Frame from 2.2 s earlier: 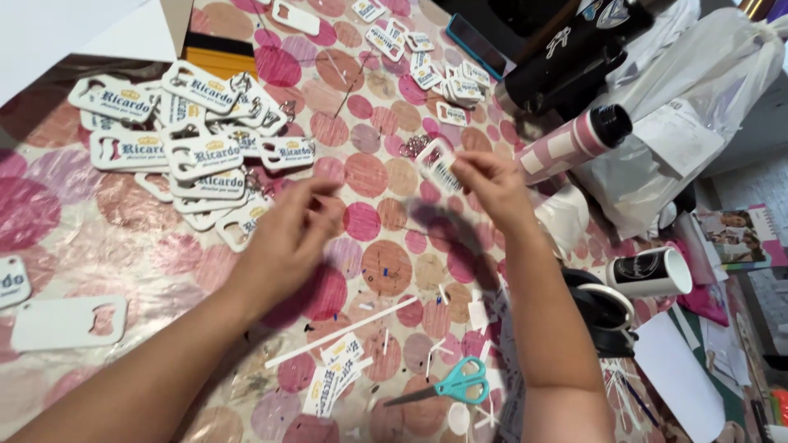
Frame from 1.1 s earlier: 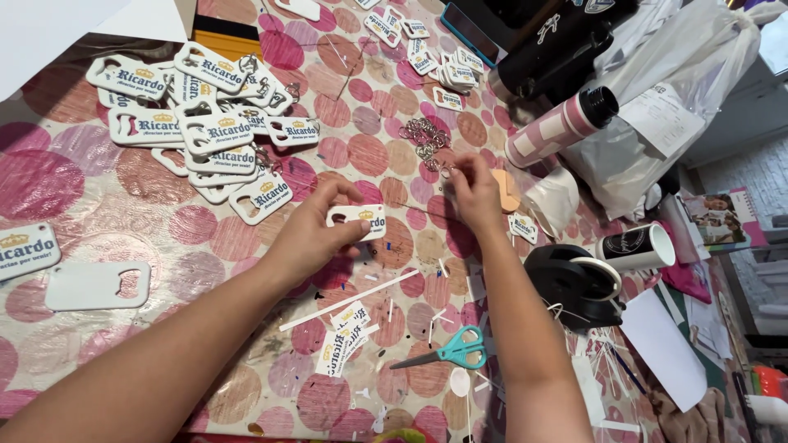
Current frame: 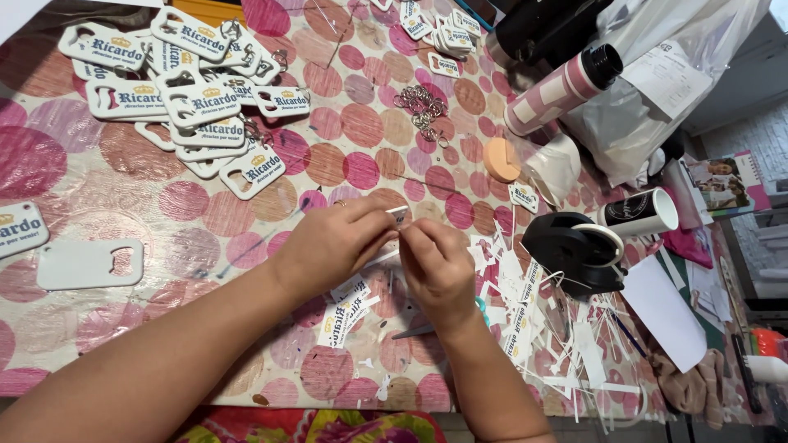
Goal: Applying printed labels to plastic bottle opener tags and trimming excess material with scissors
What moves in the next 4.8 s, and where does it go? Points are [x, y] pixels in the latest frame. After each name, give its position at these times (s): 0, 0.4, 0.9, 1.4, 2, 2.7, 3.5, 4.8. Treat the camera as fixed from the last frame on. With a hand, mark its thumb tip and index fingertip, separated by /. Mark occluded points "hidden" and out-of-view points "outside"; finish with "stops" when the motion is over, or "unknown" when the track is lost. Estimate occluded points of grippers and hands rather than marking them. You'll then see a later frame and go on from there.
white Ricardo bottle opener tag: [389, 217] [391, 222] [391, 226] [382, 232] [381, 231] [383, 234] [382, 241] [181, 56]
small metal key ring: [400, 228] [402, 228] [402, 231] [412, 231] [405, 229] [398, 226] [420, 246] hidden
left hand: [393, 232]/[392, 225] [394, 235]/[390, 232] [393, 238]/[392, 235] [391, 237]/[391, 216] [385, 243]/[381, 231] [376, 245]/[385, 228] [394, 250]/[392, 234] [227, 87]/[197, 56]
right hand: [401, 233]/[400, 228] [408, 230]/[413, 228] [409, 236]/[412, 239] [419, 227]/[419, 229] [401, 237]/[401, 228] [399, 233]/[404, 239] [443, 252]/[421, 262] [452, 65]/[454, 12]

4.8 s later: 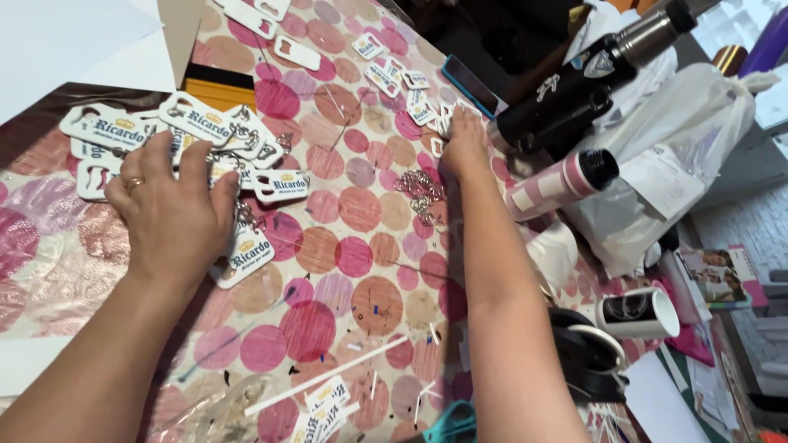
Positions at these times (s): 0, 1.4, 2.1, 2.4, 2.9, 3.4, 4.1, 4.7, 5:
white Ricardo bottle opener tag: [187, 150] [204, 182] stops
white Ricardo bottle opener tag: [438, 148] [354, 311] [339, 372] [335, 403] [332, 409] [335, 421] [337, 411] [356, 418] [365, 421]
small metal key ring: hidden [420, 213] [390, 327] [384, 336] [387, 332] [395, 336] [397, 330] [405, 324] [407, 324]
left hand: [230, 178]/[205, 146] [348, 298]/[355, 260] [347, 330]/[370, 330] [381, 340]/[375, 330] [378, 338]/[386, 329] [385, 345]/[390, 344] [388, 332]/[384, 321] outside/[352, 390] [362, 430]/[363, 401]
right hand: [456, 152]/[461, 106] [426, 224]/[422, 217] [394, 328]/[390, 316] [384, 334]/[384, 328] [387, 335]/[399, 330] [400, 335]/[405, 335] [408, 330]/[407, 334] [413, 322]/[415, 325] [414, 323]/[416, 324]

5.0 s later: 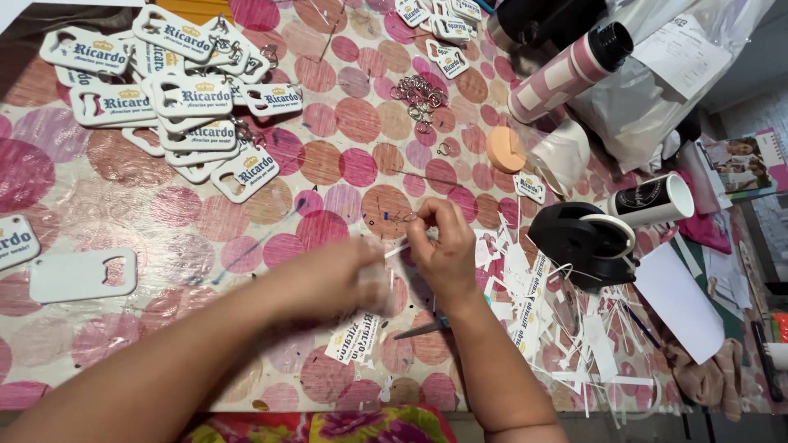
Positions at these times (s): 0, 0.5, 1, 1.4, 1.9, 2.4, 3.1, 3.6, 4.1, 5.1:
white Ricardo bottle opener tag: [373, 281] [373, 224] [371, 227] [363, 217] [371, 241] [368, 232] [383, 241] [381, 234] [186, 69] [153, 86]
white Ricardo bottle opener tag: [447, 58] [447, 58] [447, 58] [447, 58] [447, 58] [447, 58] [447, 58] [447, 58] [447, 58] [366, 185]
small metal key ring: [412, 218] [401, 222] [395, 223] [393, 220] [391, 226] [405, 228] hidden hidden hidden hidden
left hand: [379, 308]/[378, 288] [382, 229]/[365, 229] [378, 232]/[359, 232] [381, 226]/[369, 224] [375, 250]/[378, 238] [386, 250]/[374, 231] [380, 247]/[375, 241] [377, 249]/[380, 240] [228, 123]/[213, 88] [342, 186]/[350, 170]
right hand: [419, 217]/[421, 217] [408, 220]/[410, 225] [398, 224]/[396, 219] [396, 225]/[404, 218] [389, 231]/[394, 238] [413, 221]/[411, 243] [397, 231]/[400, 246] [391, 241]/[396, 246] [451, 64]/[465, 79] [432, 126]/[424, 110]

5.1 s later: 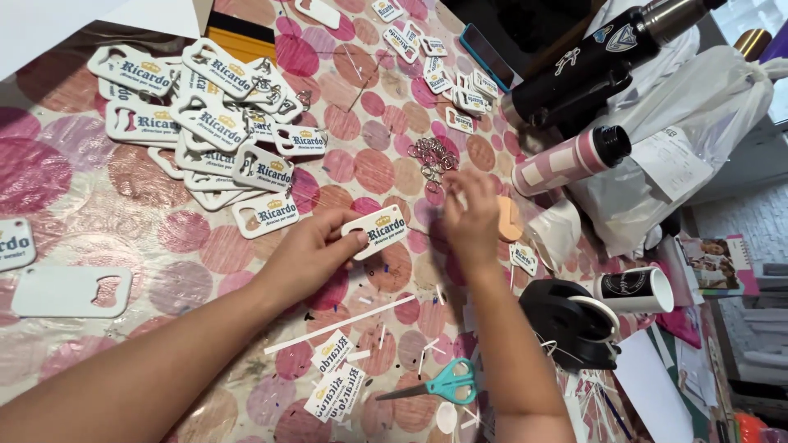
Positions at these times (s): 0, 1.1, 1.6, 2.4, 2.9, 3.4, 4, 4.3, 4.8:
white Ricardo bottle opener tag: [374, 231] [391, 251] [399, 269] [403, 269] [401, 267] [401, 263] [379, 276] [381, 277] [406, 249]
left hand: [364, 239]/[373, 224] [370, 251]/[383, 238] [377, 262]/[393, 246] [376, 259]/[394, 246] [376, 260]/[394, 245] [377, 256]/[391, 245] [370, 252]/[359, 264] [374, 255]/[364, 266] [371, 275]/[374, 257]
right hand: [452, 192]/[447, 177] [403, 264]/[427, 216] [419, 248]/[404, 240] [433, 252]/[418, 245] [436, 252]/[420, 242] [439, 251]/[421, 239] [411, 269]/[430, 265] [407, 273]/[423, 271] [432, 250]/[430, 241]

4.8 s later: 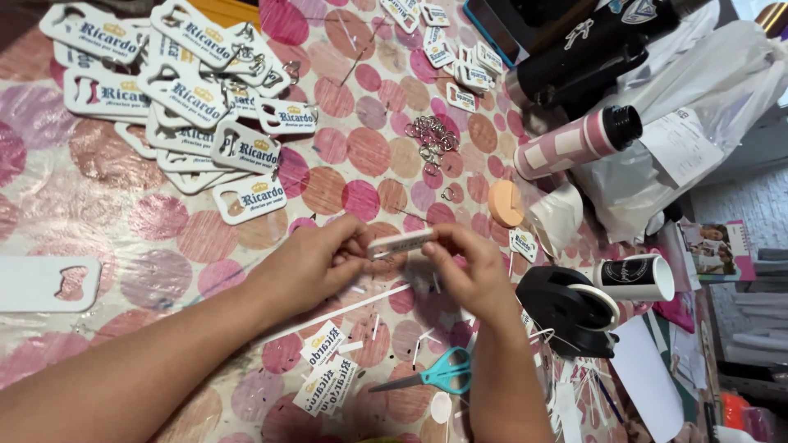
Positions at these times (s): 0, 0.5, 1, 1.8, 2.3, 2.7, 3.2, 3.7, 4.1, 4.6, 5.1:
white Ricardo bottle opener tag: [401, 242] [401, 220] stops
white Ricardo bottle opener tag: [462, 97] [462, 97] [454, 96] [417, 179] [356, 257] [340, 245] [368, 271] [378, 276] [386, 276] [387, 274] [380, 282]
small metal key ring: hidden hidden hidden hidden hidden [448, 192] [400, 266] [398, 275] [399, 278] [397, 278] [413, 272]
left hand: [363, 270]/[366, 251] [354, 254]/[359, 231] [354, 248]/[353, 239] [353, 243]/[360, 214] [361, 270]/[372, 235] [352, 256]/[354, 226] [389, 288]/[401, 271] [387, 283]/[384, 277] [389, 281]/[385, 277] [389, 279]/[382, 277] [388, 288]/[398, 247]
right hand: [428, 244]/[427, 234] [440, 180]/[466, 178] [462, 112]/[461, 96] [444, 176]/[434, 169] [444, 199]/[442, 190] [451, 191]/[450, 186] [402, 273]/[414, 263] [401, 275]/[410, 273] [405, 275]/[406, 278] [402, 276]/[404, 282] [423, 271]/[426, 274]

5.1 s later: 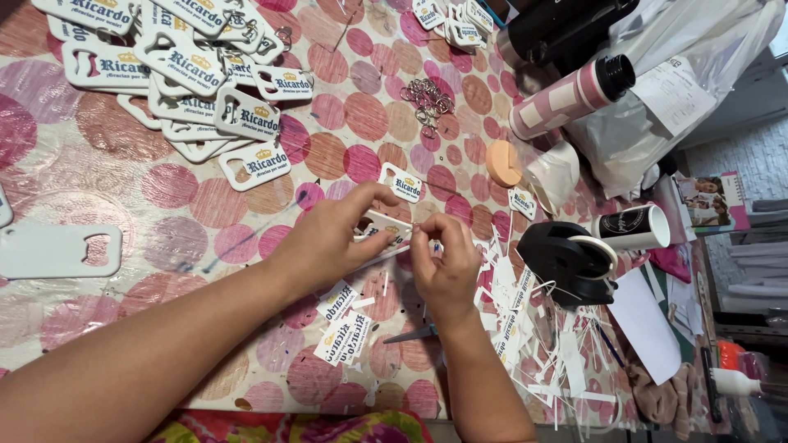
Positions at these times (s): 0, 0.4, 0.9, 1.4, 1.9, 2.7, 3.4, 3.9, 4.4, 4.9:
white Ricardo bottle opener tag: [383, 231] [379, 232] [373, 230] [378, 225] [391, 243] [388, 257] [392, 234] [244, 67] [223, 69] [223, 69]
small metal key ring: [414, 228] [402, 229] [408, 228] [414, 227] [408, 235] [427, 263] hidden hidden hidden hidden
left hand: [390, 241]/[397, 202] [388, 241]/[396, 216] [376, 237]/[384, 215] [394, 252]/[398, 220] [389, 244]/[392, 231] [398, 271]/[401, 240] [400, 247]/[398, 207] [367, 238]/[373, 224] [355, 234]/[362, 226] [356, 234]/[362, 227]
right hand: [423, 227]/[426, 229] [406, 231]/[405, 231] [393, 232]/[393, 224] [428, 227]/[416, 211] [404, 241]/[406, 250] [453, 259]/[426, 274] [417, 237]/[420, 252] [253, 51]/[271, 39] outside outside/[388, 5]

